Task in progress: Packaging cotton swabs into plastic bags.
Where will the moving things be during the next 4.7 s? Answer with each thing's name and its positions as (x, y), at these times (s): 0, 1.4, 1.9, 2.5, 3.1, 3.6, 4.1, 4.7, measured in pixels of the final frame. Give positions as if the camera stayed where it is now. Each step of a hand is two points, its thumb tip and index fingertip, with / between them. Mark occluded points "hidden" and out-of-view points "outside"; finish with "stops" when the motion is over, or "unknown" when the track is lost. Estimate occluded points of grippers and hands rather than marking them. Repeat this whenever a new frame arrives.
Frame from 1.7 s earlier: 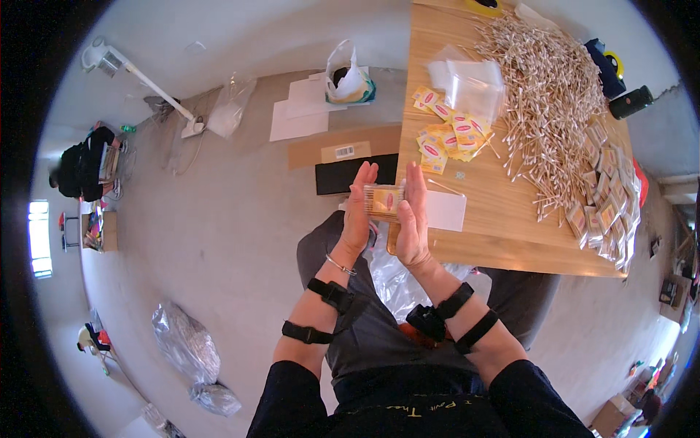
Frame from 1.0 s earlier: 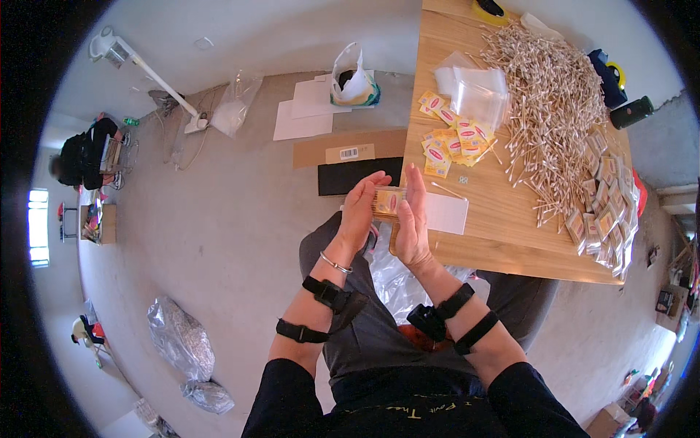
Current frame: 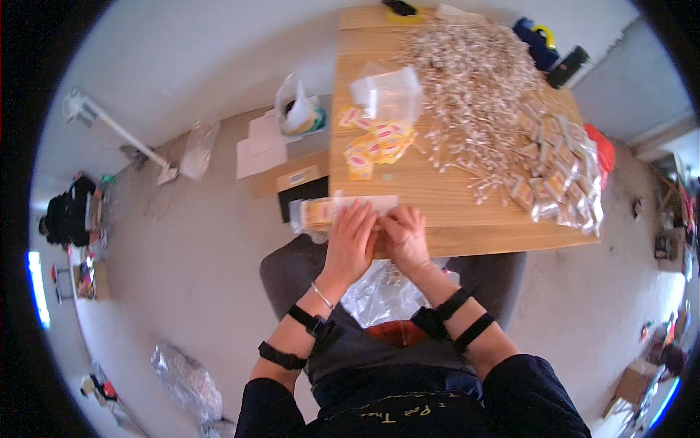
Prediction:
left hand: (369, 231)/(370, 210) (396, 235)/(394, 226) (392, 231)/(364, 196) (399, 233)/(377, 197) (395, 233)/(389, 209) (395, 233)/(392, 221) (396, 232)/(379, 199) (397, 237)/(369, 196)
right hand: (389, 230)/(382, 220) (449, 200)/(451, 187) (386, 214)/(389, 202) (392, 194)/(385, 185) (430, 214)/(425, 201) (439, 209)/(437, 197) (432, 208)/(428, 191) (400, 218)/(400, 212)

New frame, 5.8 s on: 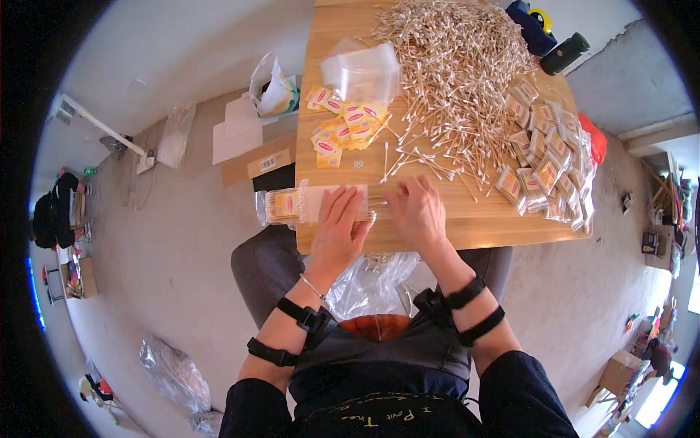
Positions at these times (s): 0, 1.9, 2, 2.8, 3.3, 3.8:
single wooden cotton swab: hidden hidden hidden (387, 233) (398, 270) (399, 267)
left hand: (368, 223)/(360, 192) (370, 224)/(361, 199) (371, 225)/(359, 197) (377, 232)/(373, 212) (381, 273)/(389, 263) (375, 285)/(385, 273)
right hand: (388, 199)/(400, 192) (388, 189)/(390, 183) (380, 194)/(383, 189) (395, 243)/(402, 240) (393, 278)/(394, 274) (395, 283)/(392, 277)

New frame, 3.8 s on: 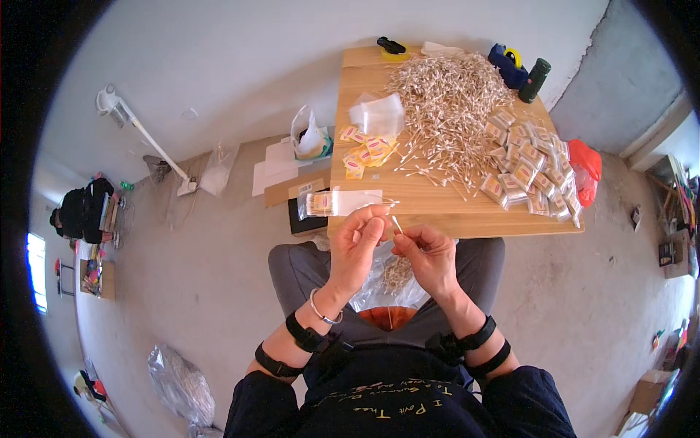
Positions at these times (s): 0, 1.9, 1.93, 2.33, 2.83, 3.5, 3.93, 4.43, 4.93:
single wooden cotton swab: (398, 227) (388, 253) (385, 251) (384, 251) hidden hidden hidden hidden hidden
left hand: (378, 221)/(386, 218) (378, 240)/(384, 239) (378, 241)/(385, 239) (374, 244)/(372, 250) (377, 225)/(361, 199) (386, 225)/(371, 198) (385, 224)/(366, 194) (388, 225)/(378, 203) (389, 224)/(368, 194)
right hand: (395, 237)/(394, 237) (392, 255)/(387, 257) (389, 257)/(385, 260) (387, 253)/(390, 255) (395, 196)/(392, 191) (406, 213)/(404, 203) (411, 208)/(408, 194) (432, 194)/(434, 188) (415, 202)/(410, 192)

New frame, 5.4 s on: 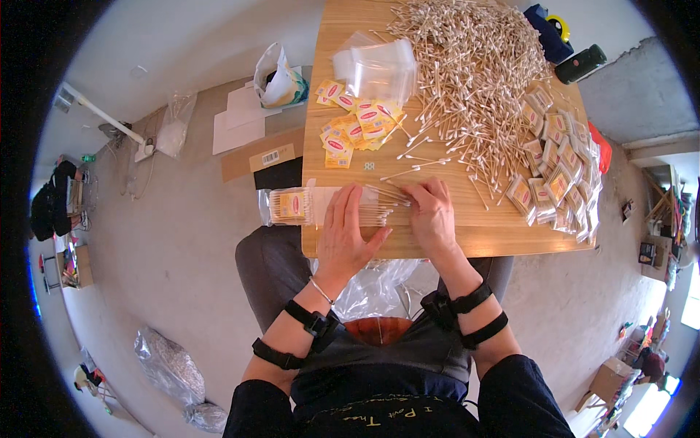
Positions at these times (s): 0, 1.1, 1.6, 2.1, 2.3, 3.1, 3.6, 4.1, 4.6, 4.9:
small bunch of wooden cotton swabs: (374, 208) (370, 207) (359, 207) (354, 208) stops
right hand: (416, 197)/(408, 185) (419, 188)/(420, 168) (387, 185)/(382, 169) (379, 181)/(375, 165) (372, 188)/(366, 174) (404, 184)/(392, 164) (371, 220)/(382, 181) unknown

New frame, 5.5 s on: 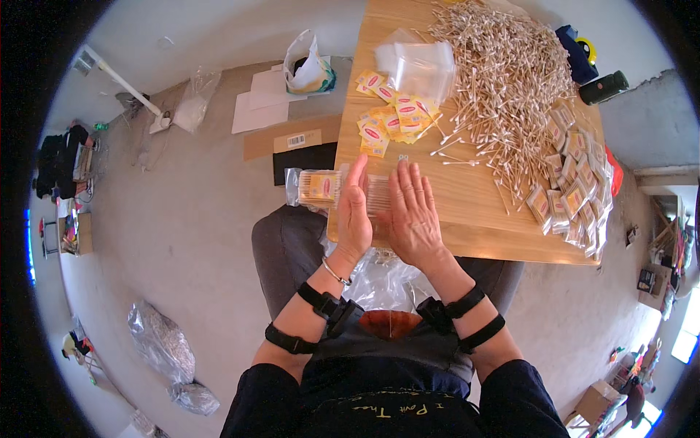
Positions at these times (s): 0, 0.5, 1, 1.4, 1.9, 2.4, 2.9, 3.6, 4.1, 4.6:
right hand: (386, 207)/(400, 168) (369, 221)/(392, 176) (413, 187)/(425, 157) (412, 197)/(427, 163) (371, 233)/(400, 179) (382, 236)/(403, 177) (386, 232)/(403, 176) (388, 226)/(401, 177) stops

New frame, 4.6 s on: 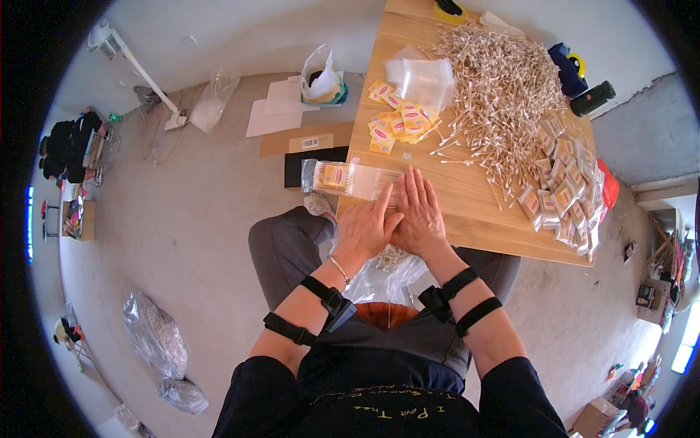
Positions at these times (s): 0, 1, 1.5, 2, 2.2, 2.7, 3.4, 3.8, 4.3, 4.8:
left hand: (399, 214)/(387, 190) (401, 210)/(387, 183) (396, 202)/(388, 176) (390, 203)/(388, 175) (390, 204)/(386, 176) (391, 203)/(387, 181) (378, 177)/(378, 160) (376, 177)/(375, 153) (374, 181)/(386, 161) (375, 181)/(384, 161)
right hand: (389, 217)/(404, 174) (383, 221)/(402, 175) (374, 232)/(400, 175) unknown

